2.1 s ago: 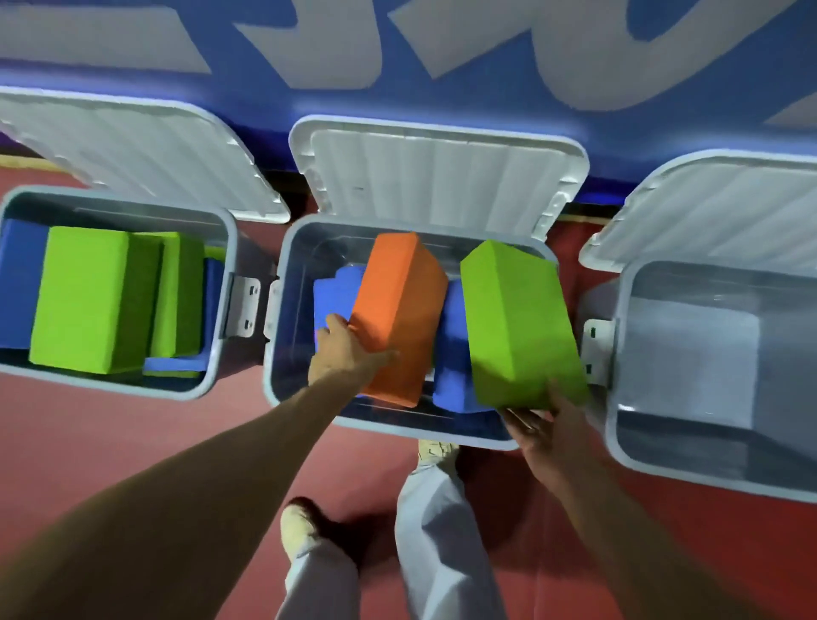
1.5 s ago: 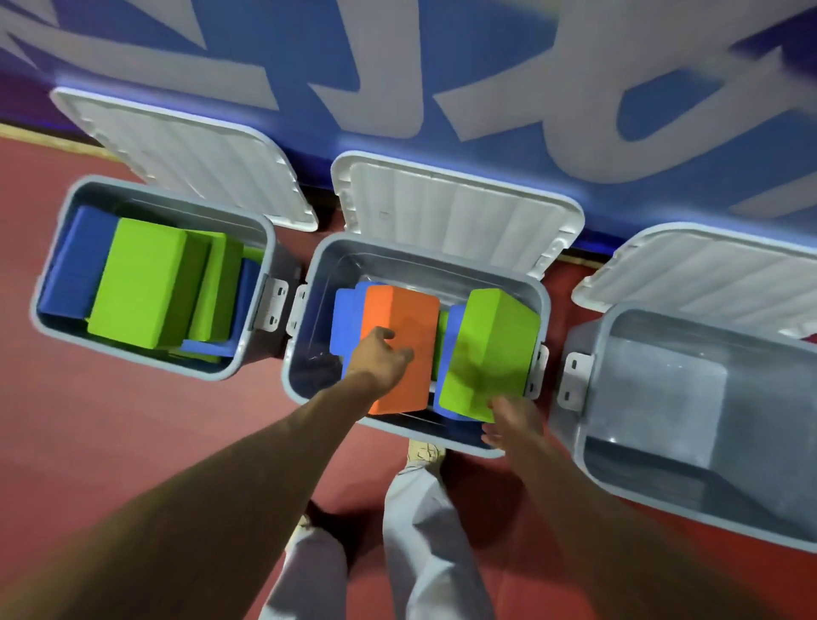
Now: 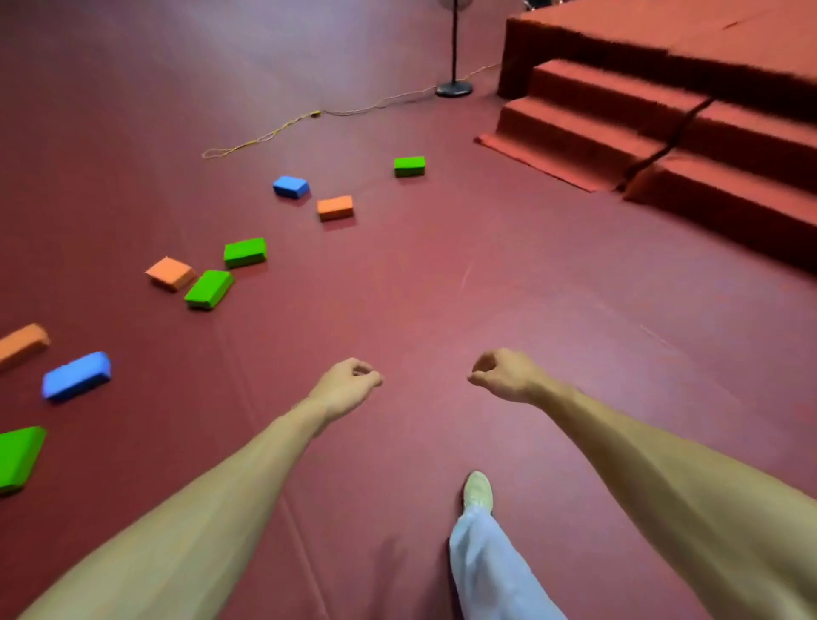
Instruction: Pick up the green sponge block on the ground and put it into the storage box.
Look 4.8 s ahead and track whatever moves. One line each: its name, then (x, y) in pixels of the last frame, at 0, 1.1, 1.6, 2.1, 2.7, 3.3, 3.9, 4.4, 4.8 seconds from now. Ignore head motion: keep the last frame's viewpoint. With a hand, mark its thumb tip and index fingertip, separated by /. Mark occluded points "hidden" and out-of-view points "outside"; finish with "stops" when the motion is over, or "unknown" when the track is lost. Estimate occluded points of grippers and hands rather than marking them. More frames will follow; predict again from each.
green sponge block: (208, 289) (208, 289) (208, 289) (208, 289) (208, 289) (208, 289) (206, 279) (200, 261) (202, 260)
left hand: (385, 377)/(380, 376) (259, 202)/(255, 209) (194, 178)/(191, 186) (166, 137)/(165, 141) (138, 196)/(139, 195) (192, 283)/(189, 286) (199, 275)/(193, 292) (209, 257)/(193, 265) (211, 257)/(194, 264)
right hand: (469, 375)/(472, 376) (308, 195)/(313, 199) (239, 164)/(245, 168) (203, 137)/(208, 142) (159, 182)/(164, 185) (213, 270)/(217, 268) (215, 271)/(221, 273) (243, 247)/(247, 241) (254, 256)/(260, 250)

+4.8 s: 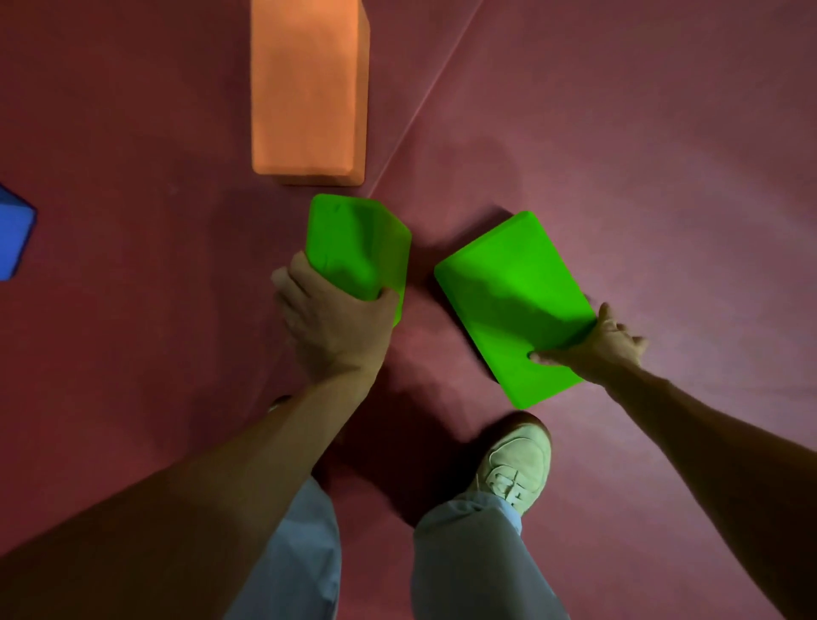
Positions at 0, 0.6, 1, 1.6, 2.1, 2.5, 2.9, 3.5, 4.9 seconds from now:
green sponge block: (357, 256) (247, 269) hidden hidden hidden hidden hidden hidden outside
green sponge block: (517, 308) (487, 266) hidden hidden hidden hidden hidden hidden outside
left hand: (389, 290)/(306, 258) (268, 288)/(168, 271) unknown
right hand: (533, 357)/(597, 310) (480, 315)/(595, 299) unknown

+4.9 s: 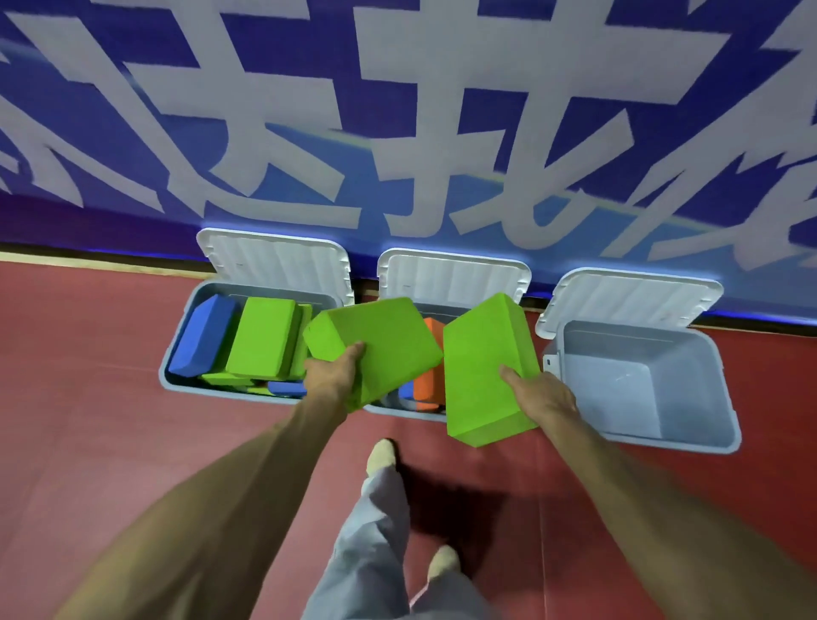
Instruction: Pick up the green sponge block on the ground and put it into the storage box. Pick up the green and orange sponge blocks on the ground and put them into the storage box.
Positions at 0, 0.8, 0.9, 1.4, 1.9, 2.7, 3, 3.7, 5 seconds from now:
green sponge block: (374, 349) (391, 325) (394, 333) (400, 316) (400, 316) hidden hidden hidden hidden
green sponge block: (490, 371) (459, 331) (464, 337) (460, 325) (496, 310) hidden hidden hidden hidden
left hand: (364, 334)/(332, 358) (380, 360)/(386, 367) (383, 372)/(389, 379) (402, 336)/(400, 341) (535, 321)/(536, 326) unknown
right hand: (501, 363)/(529, 386) (480, 348)/(493, 345) (486, 356)/(497, 353) (479, 345)/(491, 340) (574, 357)/(565, 362) unknown

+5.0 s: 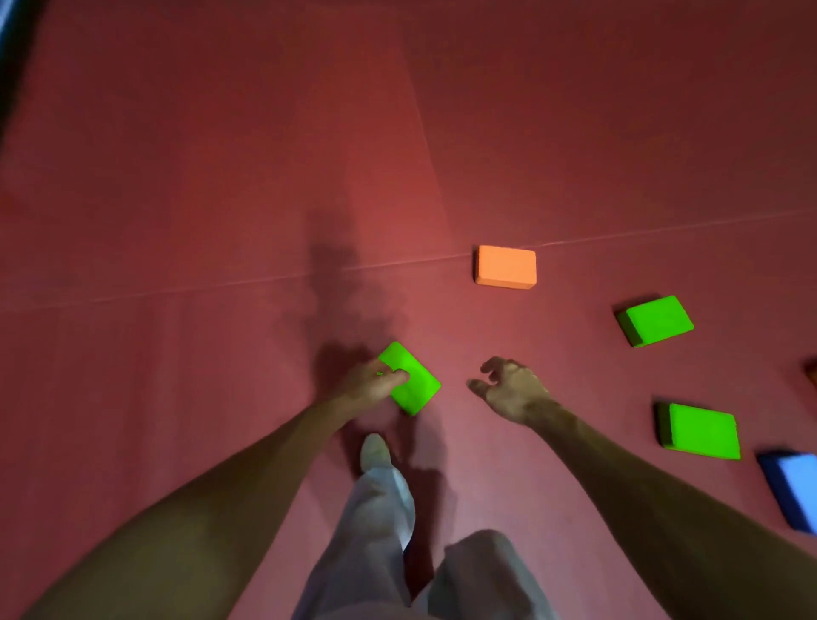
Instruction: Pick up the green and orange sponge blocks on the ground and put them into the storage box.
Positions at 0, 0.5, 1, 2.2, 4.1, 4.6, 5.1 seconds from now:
green sponge block: (408, 377) (408, 377) (401, 376) (468, 210) (467, 165) (374, 214) outside
orange sponge block: (506, 266) (506, 266) (506, 266) (506, 266) (532, 159) (432, 245) (72, 549)
left hand: (411, 376)/(398, 384) (414, 338)/(388, 349) (409, 380)/(387, 389) (478, 218)/(457, 217) (482, 165)/(451, 182) (396, 220)/(365, 249) outside
right hand: (466, 382)/(480, 373) (444, 346)/(452, 343) (427, 383)/(433, 381) (505, 240)/(508, 240) (528, 156)/(550, 171) unknown

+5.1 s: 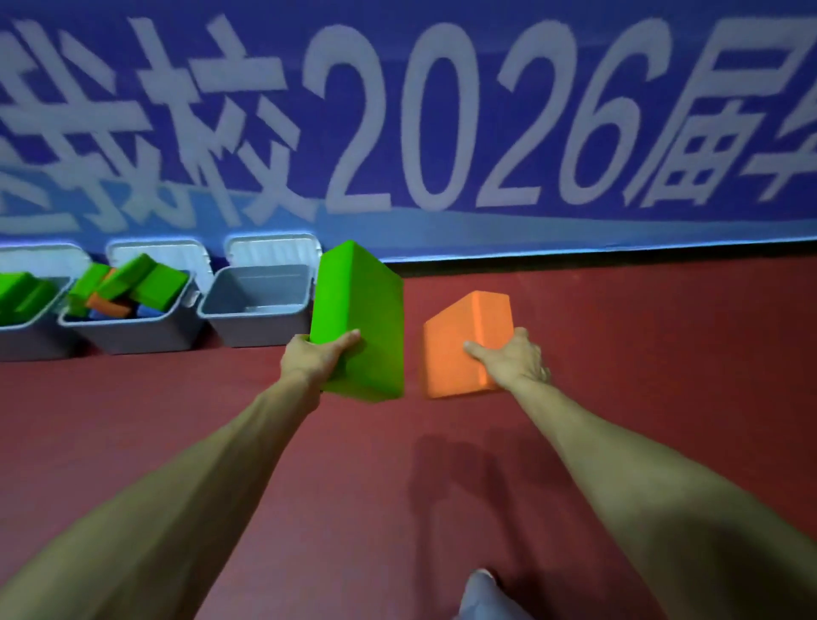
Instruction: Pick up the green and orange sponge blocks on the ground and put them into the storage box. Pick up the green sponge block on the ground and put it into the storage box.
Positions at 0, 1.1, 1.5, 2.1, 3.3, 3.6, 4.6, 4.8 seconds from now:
green sponge block: (359, 321) (211, 221) (169, 200) (190, 217) (217, 263) (217, 263) hidden hidden
orange sponge block: (468, 344) (283, 218) (233, 192) (239, 217) (230, 279) (230, 279) hidden hidden
left hand: (364, 332)/(341, 351) (210, 213)/(197, 232) (169, 193)/(157, 208) (190, 214)/(171, 224) (211, 265)/(210, 270) (180, 213)/(180, 218) outside outside
right hand: (455, 347)/(501, 339) (280, 212)/(313, 209) (228, 187)/(257, 184) (227, 212)/(259, 219) (241, 275)/(246, 277) (215, 229)/(215, 232) (9, 302)/(1, 314) outside

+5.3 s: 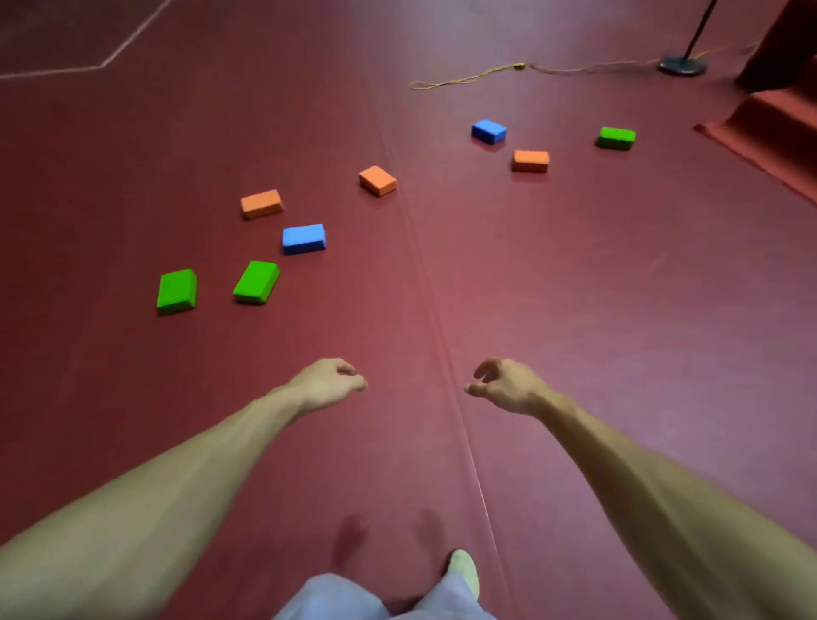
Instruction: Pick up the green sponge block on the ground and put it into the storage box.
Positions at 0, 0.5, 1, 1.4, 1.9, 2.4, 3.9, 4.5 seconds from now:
green sponge block: (177, 290) (177, 290) (177, 290) (177, 290) (177, 290) (177, 290) (222, 271) (227, 277)
left hand: (365, 383)/(357, 374) (214, 323)/(216, 325) (121, 261)/(117, 266) (111, 195)/(108, 201) (76, 182)/(75, 186) (111, 237)/(106, 242) (222, 283)/(208, 281) (228, 291)/(211, 289)
right hand: (465, 386)/(475, 379) (272, 306)/(282, 299) (186, 244)/(198, 241) (178, 193)/(190, 196) (128, 173)/(138, 177) (125, 225)/(133, 226) (254, 275)/(270, 272) (249, 283)/(261, 290)

